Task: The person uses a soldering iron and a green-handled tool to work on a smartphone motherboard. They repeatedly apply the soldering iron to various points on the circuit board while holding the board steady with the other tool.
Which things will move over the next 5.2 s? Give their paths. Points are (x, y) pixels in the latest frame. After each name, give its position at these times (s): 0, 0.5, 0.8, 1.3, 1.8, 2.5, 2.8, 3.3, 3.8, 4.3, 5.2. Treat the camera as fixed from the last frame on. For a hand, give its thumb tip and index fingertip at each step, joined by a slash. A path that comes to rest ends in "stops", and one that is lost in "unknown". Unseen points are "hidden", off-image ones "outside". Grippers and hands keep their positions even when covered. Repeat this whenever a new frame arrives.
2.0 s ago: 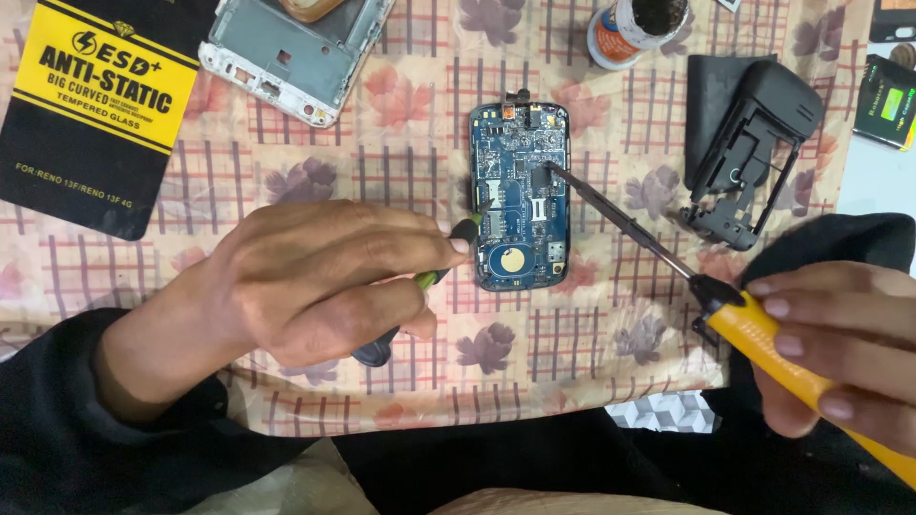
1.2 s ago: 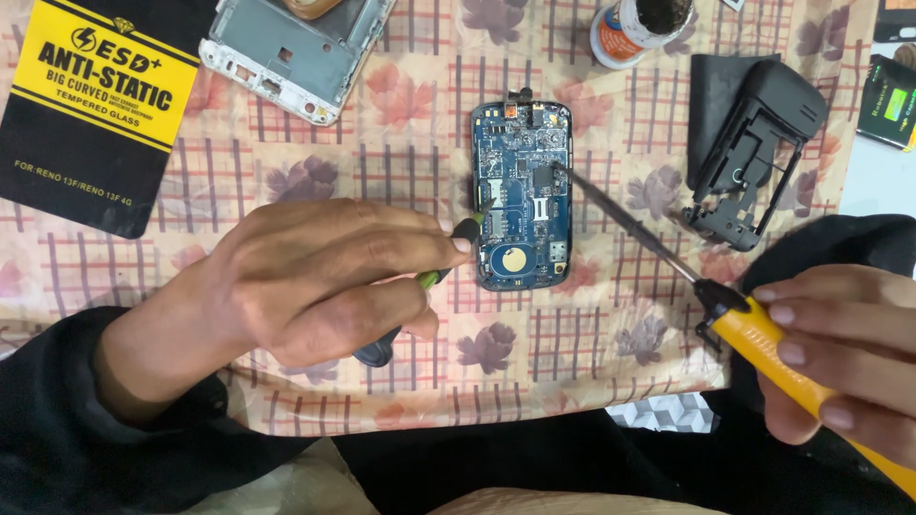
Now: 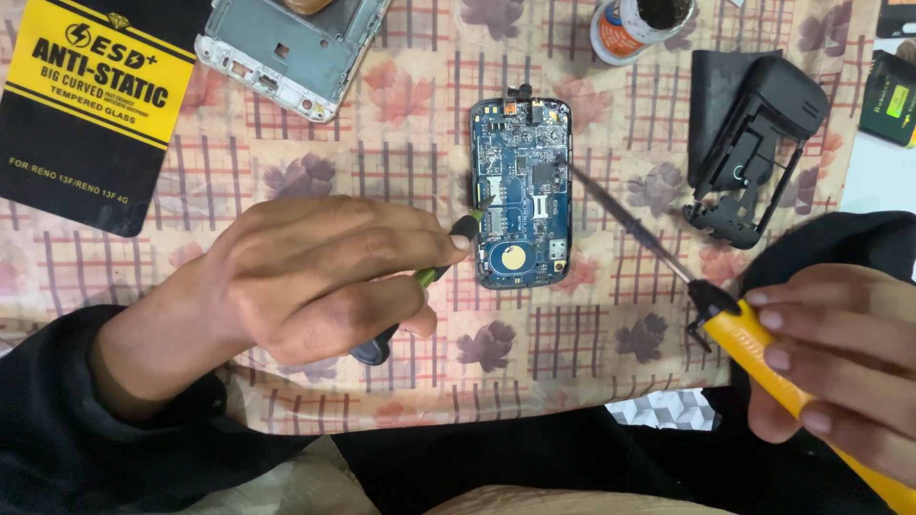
yellow soldering iron: (723, 312) (727, 314) (717, 325) (714, 325) (707, 323) (720, 320) (731, 330) (714, 325) (712, 328) (721, 324) (729, 346)
right hand: (751, 393)/(827, 402) (734, 401)/(833, 414) (745, 402)/(811, 415) (735, 409)/(809, 417) (716, 420)/(800, 425) (736, 409)/(798, 412) (733, 408)/(823, 424) (739, 418)/(802, 421) (730, 420)/(807, 419) (732, 411)/(803, 418) (751, 434)/(833, 440)

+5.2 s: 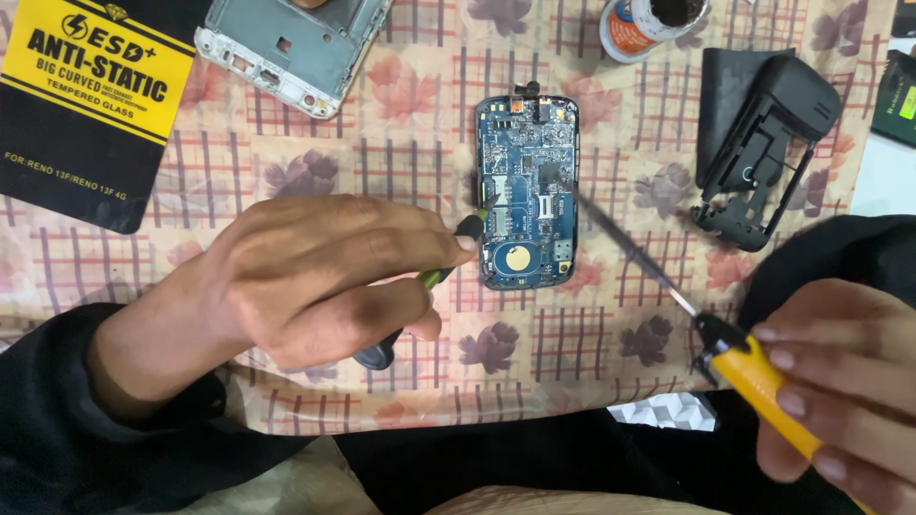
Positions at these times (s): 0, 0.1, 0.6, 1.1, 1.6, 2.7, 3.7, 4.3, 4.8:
yellow soldering iron: (733, 348) (721, 367) (717, 384) (713, 378) (720, 376) (744, 370) (745, 376) (776, 340) (744, 315)
green and black screwdriver: (428, 280) (428, 281) (427, 284) (443, 292) (437, 292) (427, 257) stops
left hand: (451, 326)/(415, 283) (450, 331)/(413, 283) (446, 329)/(411, 287) (455, 318)/(423, 298) (440, 309)/(412, 286) (452, 280)/(412, 261) (447, 286)/(410, 265) (452, 291)/(412, 265) (457, 290)/(420, 261)
right hand: (754, 436)/(838, 444) (756, 449)/(829, 444) (740, 460)/(793, 447) (760, 483)/(823, 465) (749, 455)/(819, 446) (796, 482)/(879, 471) (790, 452)/(824, 431) (830, 429)/(806, 393) (775, 421)/(803, 399)

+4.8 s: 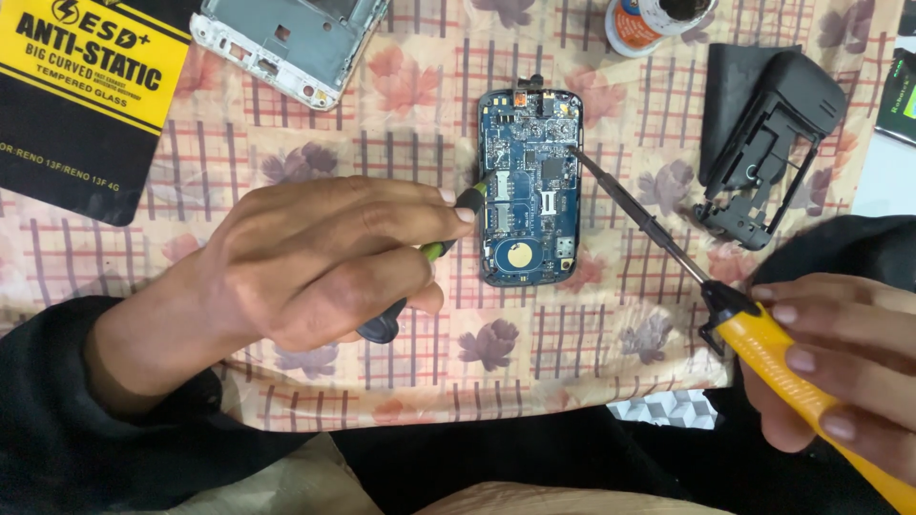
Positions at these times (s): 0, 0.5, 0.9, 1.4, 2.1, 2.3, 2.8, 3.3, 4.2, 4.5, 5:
yellow soldering iron: (739, 313) (743, 326) (754, 327) (743, 311) (739, 320) (737, 318) (731, 318) (727, 331) (726, 335) (726, 334) (724, 325)
right hand: (768, 418)/(796, 397) (802, 439)/(826, 413) (808, 436)/(837, 406) (769, 410)/(824, 403) (762, 409)/(827, 412) (757, 409)/(827, 409) (789, 406)/(804, 382) (758, 424)/(833, 423) (746, 413)/(804, 413) (747, 425)/(813, 421) (734, 411)/(795, 407)

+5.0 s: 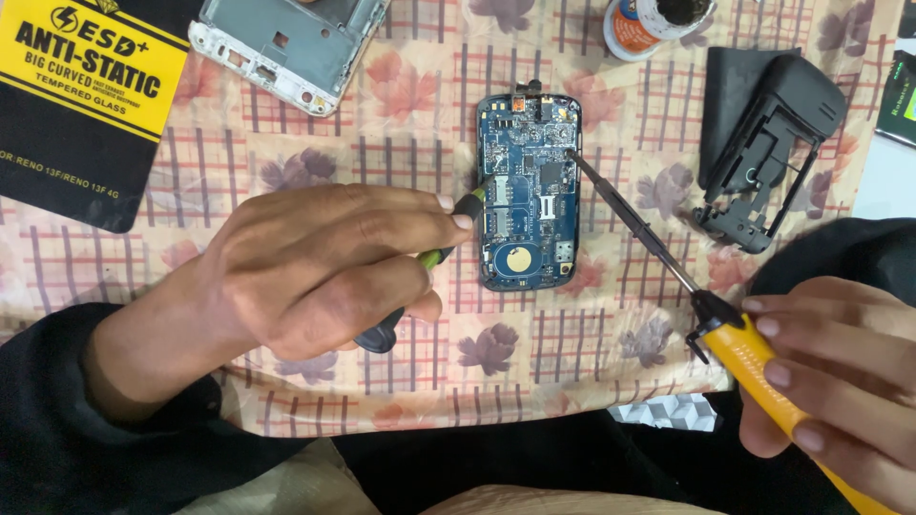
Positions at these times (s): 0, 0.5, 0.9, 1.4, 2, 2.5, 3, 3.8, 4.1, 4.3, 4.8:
right hand: (736, 411)/(797, 407) (744, 420)/(816, 425) (760, 427)/(824, 426) (751, 421)/(834, 428) (756, 417)/(828, 426) (761, 414)/(817, 419) (771, 408)/(810, 401) (777, 411)/(825, 411) (776, 420)/(834, 420) (768, 409)/(842, 414) (760, 409)/(840, 421)

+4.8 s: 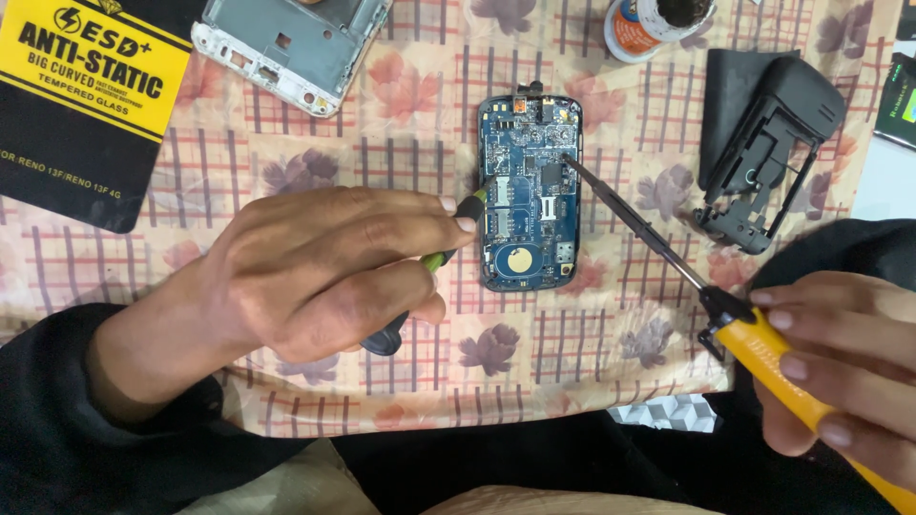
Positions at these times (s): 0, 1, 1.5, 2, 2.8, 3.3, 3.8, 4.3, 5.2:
yellow soldering iron: (737, 318) (745, 343) (732, 361) (735, 364) (744, 366) (741, 366) (736, 366) (770, 344) (743, 315)
green and black screwdriver: (432, 263) (422, 293) (443, 323) (438, 306) (435, 286) stops
left hand: (449, 296)/(418, 268) (432, 309)/(390, 303) (434, 313)/(417, 337) (430, 282)/(419, 314) (434, 287)/(418, 291) (436, 295)/(409, 289) (439, 287)/(418, 291) stops
right hand: (760, 409)/(841, 420) (812, 439)/(860, 432) (788, 471)/(850, 431) (785, 485)/(862, 445) (821, 498)/(872, 458) (780, 450)/(839, 427) (783, 465)/(845, 447) (824, 474)/(899, 426) (771, 426)/(841, 416)

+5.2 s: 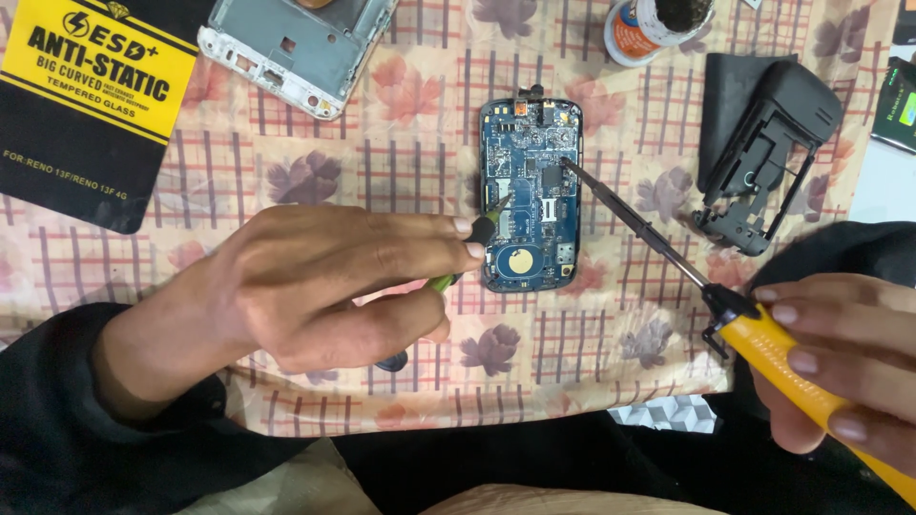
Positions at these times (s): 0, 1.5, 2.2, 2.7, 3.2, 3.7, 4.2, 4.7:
right hand: (768, 426)/(837, 415) (756, 413)/(839, 408) (767, 409)/(818, 398) (780, 436)/(866, 423) (765, 428)/(845, 411) (756, 421)/(836, 420) (784, 420)/(838, 411) (762, 414)/(826, 401)

